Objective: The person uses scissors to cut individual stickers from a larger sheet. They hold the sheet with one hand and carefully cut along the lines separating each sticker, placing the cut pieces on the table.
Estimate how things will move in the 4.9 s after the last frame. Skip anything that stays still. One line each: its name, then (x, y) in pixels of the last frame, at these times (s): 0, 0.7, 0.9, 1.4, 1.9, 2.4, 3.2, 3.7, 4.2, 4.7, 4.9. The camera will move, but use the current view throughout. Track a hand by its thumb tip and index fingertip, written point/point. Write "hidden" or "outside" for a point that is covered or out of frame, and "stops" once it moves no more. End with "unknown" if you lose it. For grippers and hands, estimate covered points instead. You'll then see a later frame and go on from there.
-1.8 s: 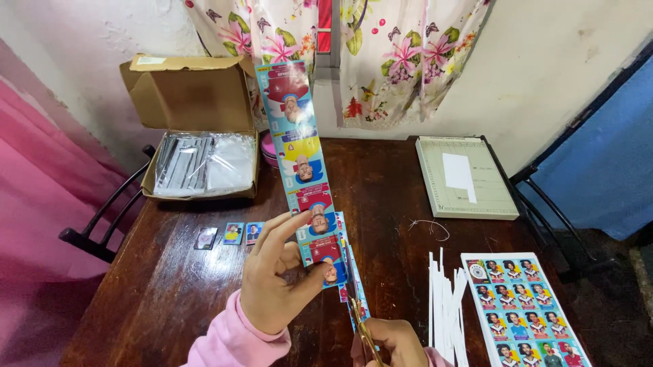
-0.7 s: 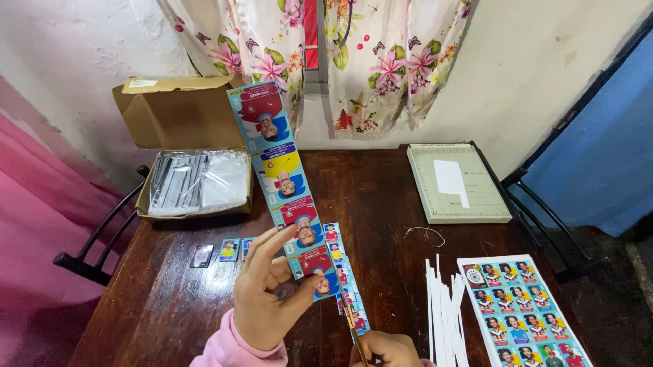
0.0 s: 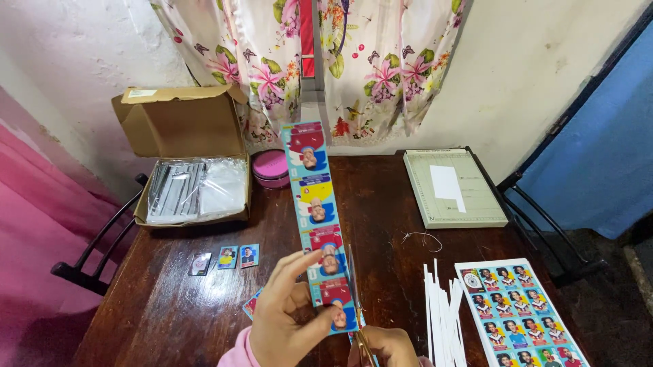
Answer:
gold-handled scissors: (359, 314) (361, 314) (362, 313) (360, 315) (359, 325) (375, 328) (432, 250) (431, 246) (296, 252) (281, 276) (295, 330)
sticker strip (red, yellow, red, red players): (319, 226) (321, 229) (321, 228) (319, 229) (318, 229) (344, 230) (288, 247) (216, 271) (235, 290) (208, 345) (213, 333)
left hand: (333, 310)/(320, 252) (335, 313)/(320, 254) (335, 313)/(320, 254) (336, 312)/(321, 254) (337, 311)/(320, 254) (357, 313)/(342, 255) (303, 315)/(289, 269) (224, 318)/(214, 292) (235, 312)/(202, 298) (234, 332)/(238, 328) (234, 321)/(234, 317)
right hand: (356, 361)/(359, 363) (356, 360)/(359, 357) (360, 363)/(361, 360) (358, 366)/(364, 363) outside/(366, 362) (363, 360)/(382, 360) (434, 256)/(429, 275) (428, 261)/(417, 274) (284, 295)/(291, 288) (280, 301)/(287, 303) (301, 360)/(307, 359)

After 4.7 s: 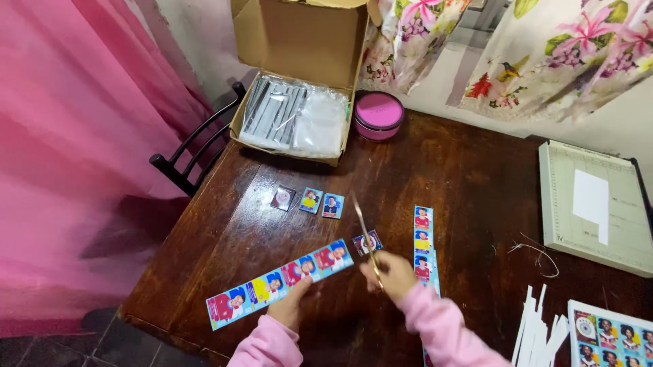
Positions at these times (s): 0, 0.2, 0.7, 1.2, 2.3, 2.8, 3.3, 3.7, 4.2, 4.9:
gold-handled scissors: (368, 245) (367, 303) (345, 294) (346, 294) (334, 293) (346, 279) (364, 263) (348, 307) (342, 297) (342, 296)
sticker strip (red, yellow, red, red players): (282, 283) (286, 272) (299, 274) (300, 274) (292, 272) (273, 292) (307, 286) (303, 265) (314, 268) (317, 269)
left hand: (308, 281)/(311, 277) (309, 269)/(308, 264) (321, 271)/(323, 267) (322, 272)/(324, 267) (314, 271)/(314, 269) (309, 285)/(310, 280) (315, 289)/(321, 287) (311, 271)/(312, 263) (321, 272)/(325, 268) (325, 273)/(328, 268)
right hand: (362, 270)/(367, 274) (369, 335)/(374, 336) (350, 325)/(352, 336) (352, 323)/(354, 337) (335, 318)/(339, 328) (341, 309)/(343, 317) (358, 286)/(357, 292) (354, 345)/(355, 348) (348, 325)/(348, 339) (350, 323)/(348, 337)

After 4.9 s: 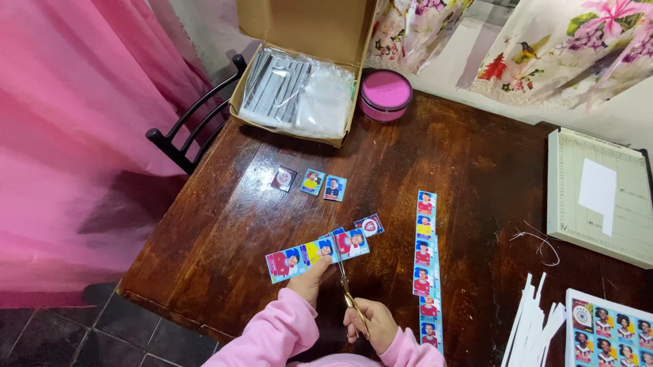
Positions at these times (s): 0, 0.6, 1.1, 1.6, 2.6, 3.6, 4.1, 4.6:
gold-handled scissors: (344, 281) (343, 281) (341, 282) (336, 275) (370, 288) (344, 287) stops
sticker strip (red, yellow, red, red players): (318, 255) (317, 254) (315, 256) (310, 250) (316, 249) (331, 250) stops
left hand: (327, 259)/(330, 254) (325, 258)/(329, 255) (323, 260)/(327, 257) (319, 253)/(320, 252) (308, 256)/(310, 252) (322, 257)/(323, 253) stops
right hand: (351, 309)/(349, 323) (348, 310)/(349, 323) (344, 315)/(345, 324) (336, 299)/(339, 309) (366, 313)/(368, 319) (351, 316)/(350, 328) stops

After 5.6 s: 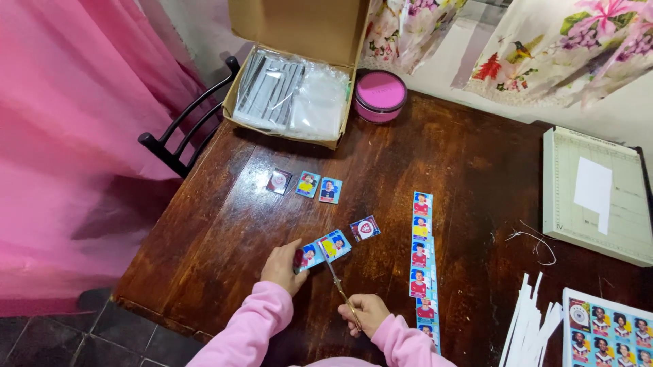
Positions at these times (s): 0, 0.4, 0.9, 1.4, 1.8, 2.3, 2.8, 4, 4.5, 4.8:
gold-handled scissors: (338, 283) (424, 297) (479, 335) (487, 342) (473, 328) (479, 331) (470, 328) (455, 262) (453, 259) (479, 262)
sticker strip (red, yellow, red, red players): (310, 256) (326, 240) (320, 237) (320, 237) (330, 237) (331, 234) (328, 239) stops
sticker strip (red, yellow, red, red players): (420, 242) (420, 242) (420, 242) (420, 242) (420, 242) (420, 242) (420, 242) (424, 236) (425, 234) (410, 257)
left hand: (305, 272)/(299, 241) (328, 257)/(318, 226) (361, 242)/(358, 232) (312, 228)/(299, 218) (334, 250)/(324, 225) (333, 245)/(324, 224) (408, 298)/(424, 254) (408, 293)/(422, 243) (409, 285)/(422, 269) (383, 265)/(385, 264)
right hand: (340, 307)/(345, 317) (422, 324)/(416, 334) (468, 363)/outside outside (463, 359)/outside (468, 363)/outside (460, 357)/(454, 365) (452, 275)/(444, 286) (455, 271)/(445, 281) (470, 271)/(449, 274)

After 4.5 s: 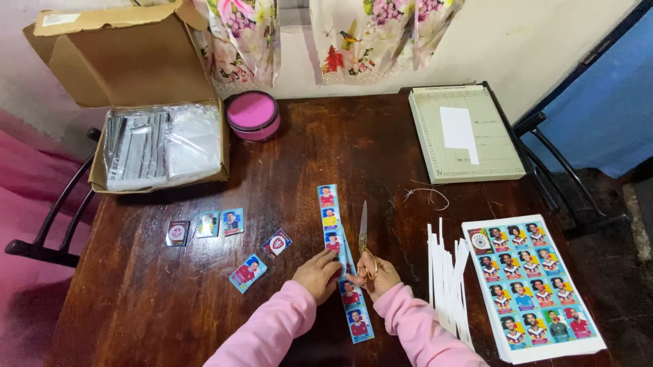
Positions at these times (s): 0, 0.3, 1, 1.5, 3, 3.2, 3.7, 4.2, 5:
gold-handled scissors: (362, 243) (383, 237) (293, 248) (268, 320) (262, 319) (261, 319) (258, 316) (267, 282) (281, 328)
sticker strip (red, yellow, red, red players): (332, 230) (309, 261) (226, 319) (200, 312) (205, 317) (206, 317) (210, 313) (197, 343) (206, 310)
left hand: (334, 283)/(339, 263) (288, 278)/(287, 278) (245, 319)/(248, 308) (215, 304)/(220, 292) (221, 309)/(224, 301) (224, 308)/(227, 301) (227, 304)/(229, 298) (233, 320)/(235, 311) (217, 311)/(217, 305)
right hand: (367, 253)/(362, 265) (377, 248)/(364, 258) (282, 281)/(282, 279) (279, 351)/(285, 357) (274, 351)/(279, 357) (272, 350)/(278, 356) (265, 339)/(274, 348) (270, 318)/(271, 323) (291, 357)/(296, 362)

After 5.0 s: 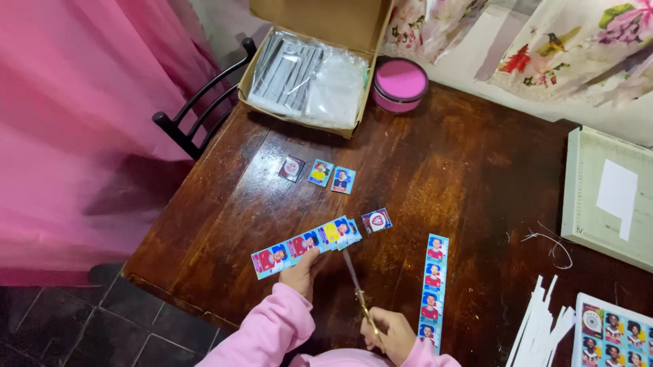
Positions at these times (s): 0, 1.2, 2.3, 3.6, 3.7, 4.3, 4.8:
gold-handled scissors: (360, 294) (346, 277) (339, 262) (363, 287) (356, 289) (348, 277) (347, 277)
sticker strip (red, yellow, red, red players): (302, 246) (320, 252) (313, 240) (319, 241) (324, 240) (337, 245) (335, 245)
left hand: (313, 251)/(313, 246) (329, 257)/(332, 254) (323, 243)/(324, 243) (311, 247)/(313, 244) (316, 246)/(318, 243) (326, 249)/(329, 245) (325, 249)/(328, 246)
right hand: (362, 324)/(365, 330) (351, 304)/(353, 317) (339, 286)/(341, 296) (363, 317)/(366, 323) (358, 318)/(360, 325) (353, 303)/(354, 316) (351, 303)/(354, 317)

